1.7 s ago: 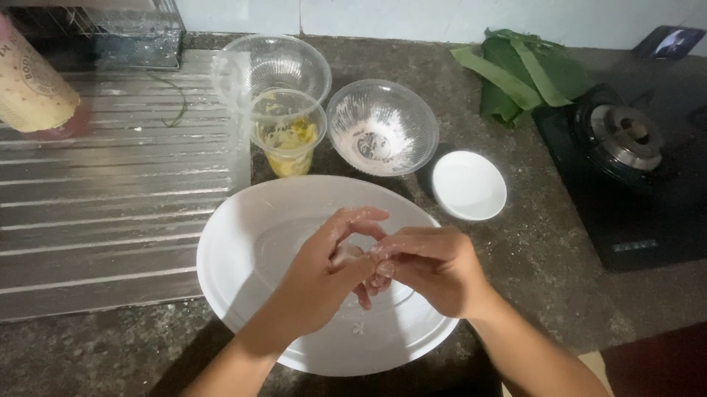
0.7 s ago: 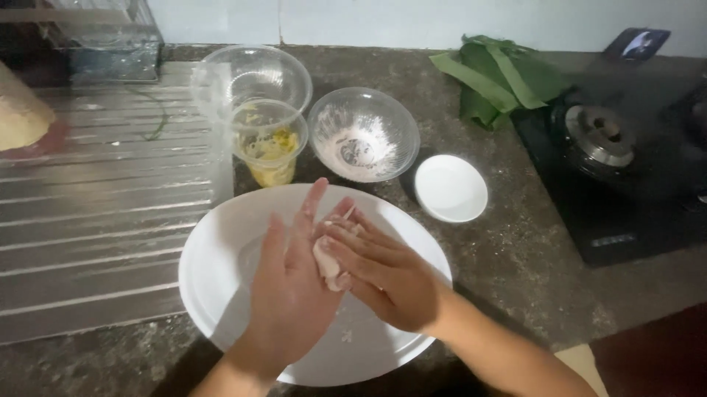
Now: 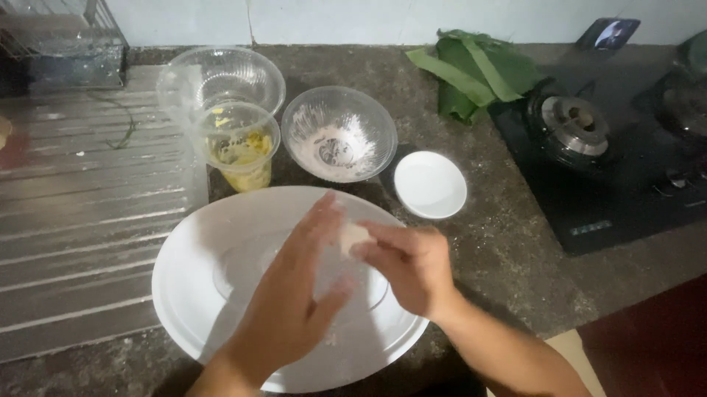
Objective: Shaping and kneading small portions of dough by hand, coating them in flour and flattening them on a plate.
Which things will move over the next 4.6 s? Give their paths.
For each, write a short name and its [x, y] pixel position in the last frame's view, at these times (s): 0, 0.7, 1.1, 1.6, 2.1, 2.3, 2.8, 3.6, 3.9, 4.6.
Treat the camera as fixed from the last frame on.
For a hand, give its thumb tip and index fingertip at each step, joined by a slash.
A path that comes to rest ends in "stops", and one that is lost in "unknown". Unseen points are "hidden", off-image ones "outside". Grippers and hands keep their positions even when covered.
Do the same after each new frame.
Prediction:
small piece of pale dough: [353, 238] [307, 253] hidden hidden hidden hidden hidden [311, 265] stops
left hand: [347, 277]/[341, 210] [297, 231]/[320, 245] [374, 280]/[376, 267] [360, 269]/[368, 242] [356, 261]/[365, 269] [338, 249]/[343, 251] [324, 247]/[334, 238] [342, 257]/[344, 255] [346, 261]/[340, 264] [316, 237]/[317, 262]
right hand: [356, 253]/[354, 230] [413, 234]/[340, 195] [402, 262]/[332, 203] [406, 219]/[372, 163] [406, 243]/[356, 185] [391, 253]/[339, 200] [394, 227]/[343, 184] [412, 236]/[360, 192] [418, 230]/[367, 186] [400, 226]/[363, 202]

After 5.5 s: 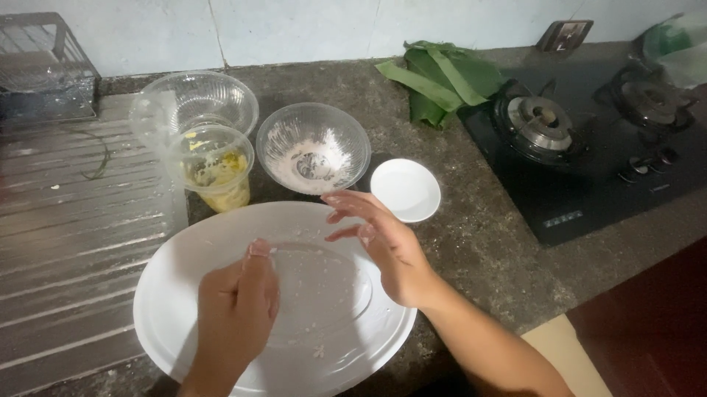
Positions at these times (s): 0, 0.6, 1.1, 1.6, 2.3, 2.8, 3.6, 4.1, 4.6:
small piece of pale dough: [269, 272] [256, 264] [311, 262] [284, 257] [244, 251] [296, 273] [330, 267] [309, 289] [328, 306]
left hand: [258, 245]/[257, 316] [249, 236]/[273, 248] [312, 281]/[308, 232] [218, 238]/[262, 214] [239, 238]/[257, 237] [309, 266]/[329, 255] [327, 280]/[338, 260] [335, 279]/[343, 262] [330, 286]/[349, 275]
right hand: [364, 229]/[335, 208] [354, 227]/[327, 207] [318, 236]/[279, 246] [360, 239]/[366, 283] [348, 264]/[306, 231] [332, 251]/[313, 225] [335, 254]/[311, 233] [331, 256]/[317, 216] [322, 280]/[298, 237]

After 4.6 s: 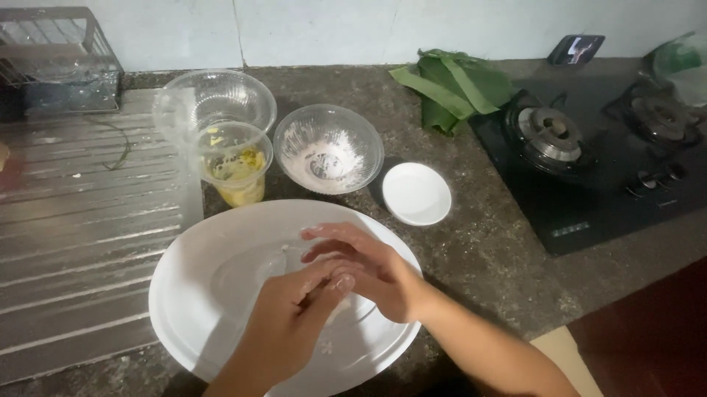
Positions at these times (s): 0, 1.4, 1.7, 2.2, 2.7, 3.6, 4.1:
small piece of pale dough: [340, 303] [337, 270] [336, 253] [336, 225] [323, 226] [332, 220] [324, 229]
left hand: [344, 283]/[361, 273] [333, 271]/[343, 238] [334, 247]/[343, 231] [247, 213]/[283, 217] [246, 207]/[290, 201] [236, 209]/[283, 226] [230, 204]/[268, 237]
right hand: [337, 276]/[315, 233] [343, 250]/[312, 261] [322, 233]/[305, 231] [342, 210]/[323, 219] [311, 250]/[310, 206] [319, 230]/[323, 220] [314, 249]/[313, 215]

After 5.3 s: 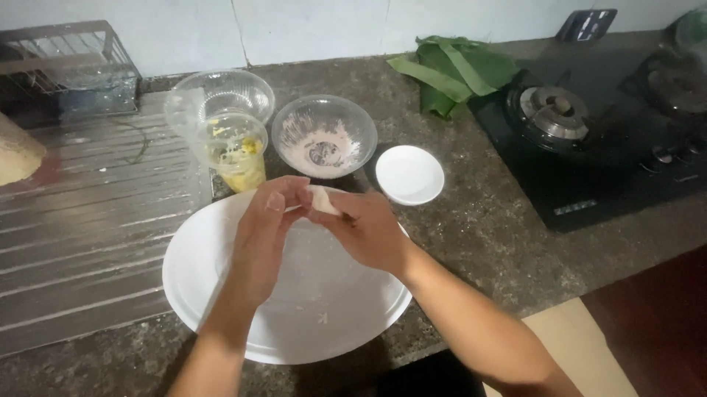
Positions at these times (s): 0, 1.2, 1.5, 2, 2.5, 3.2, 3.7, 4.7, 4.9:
small piece of pale dough: [323, 201] [307, 292] stops
left hand: [269, 191]/[306, 183] [282, 218]/[265, 195] [283, 216]/[269, 196] [293, 221]/[289, 204] [296, 225]/[294, 214] [293, 226]/[299, 226] [295, 224]/[302, 228] [293, 216]/[287, 226] [297, 222]/[285, 232]
right hand: [311, 210]/[333, 224] [326, 213]/[311, 201] [326, 210]/[312, 199] [325, 211]/[311, 197] [318, 211]/[311, 193] [313, 215]/[313, 202] [309, 233]/[312, 217] [319, 229]/[322, 232] [320, 224]/[319, 230]

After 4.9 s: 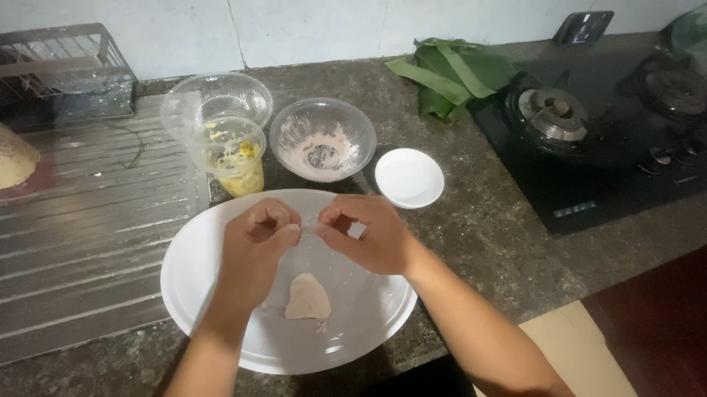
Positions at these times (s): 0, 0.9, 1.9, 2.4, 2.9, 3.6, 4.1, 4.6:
left hand: [296, 228]/[284, 238] [293, 226]/[303, 231] [300, 227]/[319, 226] [298, 230]/[313, 229] [295, 228]/[317, 226] [297, 209]/[309, 216] [293, 208]/[312, 207] [294, 226]/[295, 229]
right hand: [319, 230]/[319, 236] [322, 229]/[314, 214] [319, 229]/[320, 226] [317, 233]/[317, 225] [320, 231]/[325, 225] [331, 211]/[324, 201] [338, 202]/[333, 210] [337, 196]/[328, 191]

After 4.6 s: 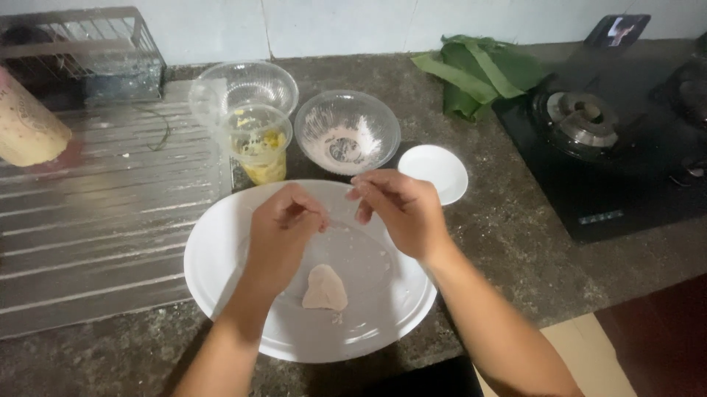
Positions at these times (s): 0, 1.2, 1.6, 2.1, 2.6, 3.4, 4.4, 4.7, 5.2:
small piece of pale dough: [325, 289] [319, 291] [326, 292] [324, 275] [347, 188] [333, 195] [323, 209] [318, 211] [298, 216]
left hand: [318, 216]/[319, 219] [306, 201]/[304, 200] [298, 188]/[318, 190] [309, 193]/[319, 195] [305, 205]/[316, 195] [342, 220]/[327, 168] [309, 189]/[323, 222] [317, 209]/[304, 224] [285, 179]/[301, 218]
right hand: [363, 187]/[354, 182] [325, 309]/[311, 271] [330, 305]/[311, 275] [336, 275]/[316, 258] [362, 185]/[343, 171] [363, 197]/[329, 187] [348, 216]/[333, 173] [340, 232]/[325, 182] [354, 206]/[335, 188]

